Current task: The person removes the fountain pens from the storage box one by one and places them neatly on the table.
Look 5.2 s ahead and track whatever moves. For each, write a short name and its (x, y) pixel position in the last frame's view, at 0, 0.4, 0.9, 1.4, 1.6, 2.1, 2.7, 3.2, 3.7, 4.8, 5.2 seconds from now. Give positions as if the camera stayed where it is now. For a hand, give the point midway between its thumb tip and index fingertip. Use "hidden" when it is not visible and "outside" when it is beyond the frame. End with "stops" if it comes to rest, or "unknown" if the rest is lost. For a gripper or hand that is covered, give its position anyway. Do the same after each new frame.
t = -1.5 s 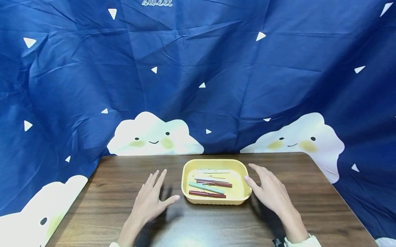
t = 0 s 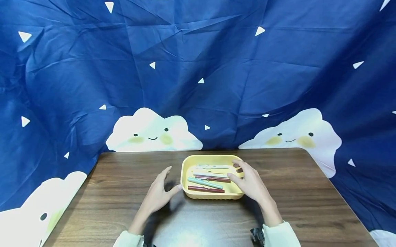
light blue fountain pen: (205, 183) (205, 183) (205, 183) (205, 183) (204, 183) (205, 183) (206, 183) (207, 180) (206, 176) (212, 171) (217, 168)
left hand: (181, 175) (184, 175) (186, 176) (189, 176) stops
right hand: (234, 167) (228, 169) (221, 173) (216, 181) (216, 183) (218, 186) (219, 185) (220, 182) (219, 179) (225, 173) (233, 171)

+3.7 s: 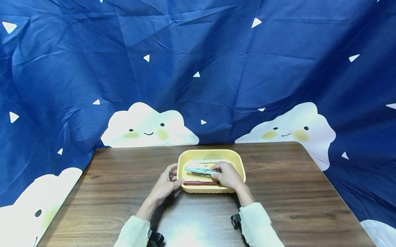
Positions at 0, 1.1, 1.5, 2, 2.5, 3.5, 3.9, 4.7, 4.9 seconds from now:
light blue fountain pen: (202, 171) (208, 166) (213, 163) (225, 160) (238, 158) (258, 156) (262, 156) (258, 162) (257, 161)
right hand: (215, 173) (221, 168) (229, 165) (239, 164) (253, 162) (275, 161) (278, 162) (274, 167) (274, 166)

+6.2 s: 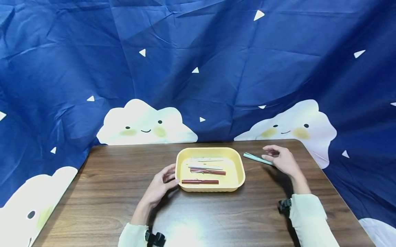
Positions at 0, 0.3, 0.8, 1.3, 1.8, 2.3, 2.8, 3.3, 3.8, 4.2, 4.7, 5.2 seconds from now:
dark red fountain pen: (200, 182) (200, 182) (200, 182) (200, 182) (200, 182) (200, 182) (200, 181) (200, 182) (202, 178) (204, 173) (208, 171) (219, 167)
right hand: (267, 153) (263, 152) (252, 151) (236, 158) (222, 168) (215, 180) (217, 182) (217, 183) (215, 178) (216, 173) (220, 172) (229, 169)

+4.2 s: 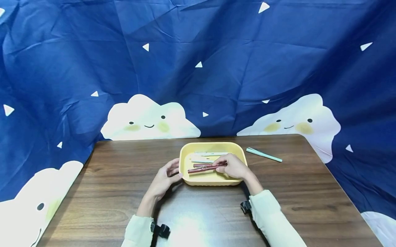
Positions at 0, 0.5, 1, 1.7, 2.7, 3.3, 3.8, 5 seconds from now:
dark red fountain pen: (207, 168) (211, 166) (222, 162) (236, 158) (251, 157) (258, 157) (265, 157) (262, 157)
right hand: (219, 168) (223, 167) (232, 164) (247, 159) (262, 159) (269, 160) (277, 160) (276, 158)

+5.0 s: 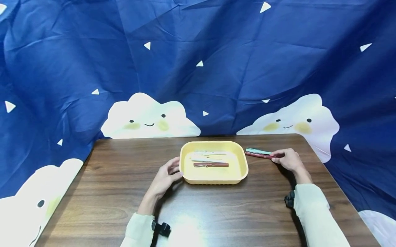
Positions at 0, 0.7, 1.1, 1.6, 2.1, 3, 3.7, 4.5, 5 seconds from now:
right hand: (276, 158) (279, 153) (280, 148) (271, 144) (257, 145) (234, 154) (225, 175) (224, 176) (221, 175)

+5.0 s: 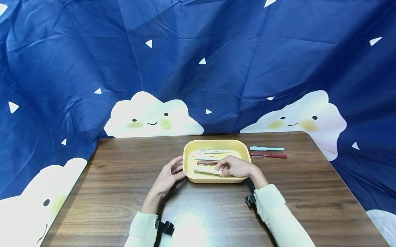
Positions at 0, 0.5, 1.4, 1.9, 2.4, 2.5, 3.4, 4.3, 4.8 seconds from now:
cream white fountain pen: (210, 172) (211, 166) (213, 160) (222, 157) (230, 156) (231, 156) (247, 158) (263, 156) (266, 156)
right hand: (225, 174) (223, 169) (228, 164) (236, 160) (244, 159) (245, 159) (259, 161) (273, 160) (276, 159)

